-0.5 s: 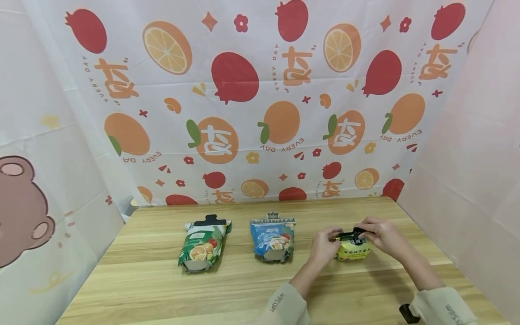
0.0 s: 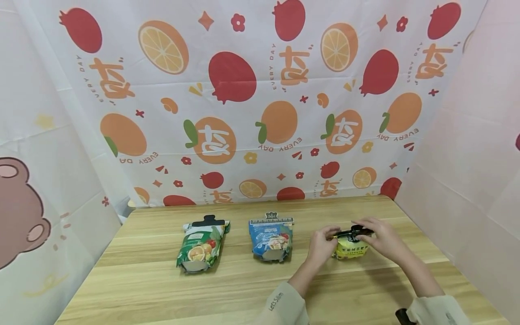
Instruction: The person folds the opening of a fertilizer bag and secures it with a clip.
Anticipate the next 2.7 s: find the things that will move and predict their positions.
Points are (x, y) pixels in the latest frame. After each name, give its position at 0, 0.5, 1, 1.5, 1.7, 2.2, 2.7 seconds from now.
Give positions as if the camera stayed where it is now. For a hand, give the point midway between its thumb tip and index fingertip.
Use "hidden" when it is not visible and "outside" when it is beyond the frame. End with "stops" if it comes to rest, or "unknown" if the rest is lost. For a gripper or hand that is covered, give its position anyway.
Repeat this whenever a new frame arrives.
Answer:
yellow fertilizer bag: (351, 247) (352, 247) (350, 244) (349, 241) (347, 239) (343, 238) (343, 236)
black bag clip: (354, 232) (356, 233) (352, 226) (349, 222) (345, 219) (338, 219) (338, 219)
left hand: (327, 236) (326, 237) (326, 242) (326, 243) (327, 244) (328, 248) (331, 246)
right hand: (343, 230) (353, 243) (349, 240) (348, 240) (348, 240) (344, 236) (344, 235)

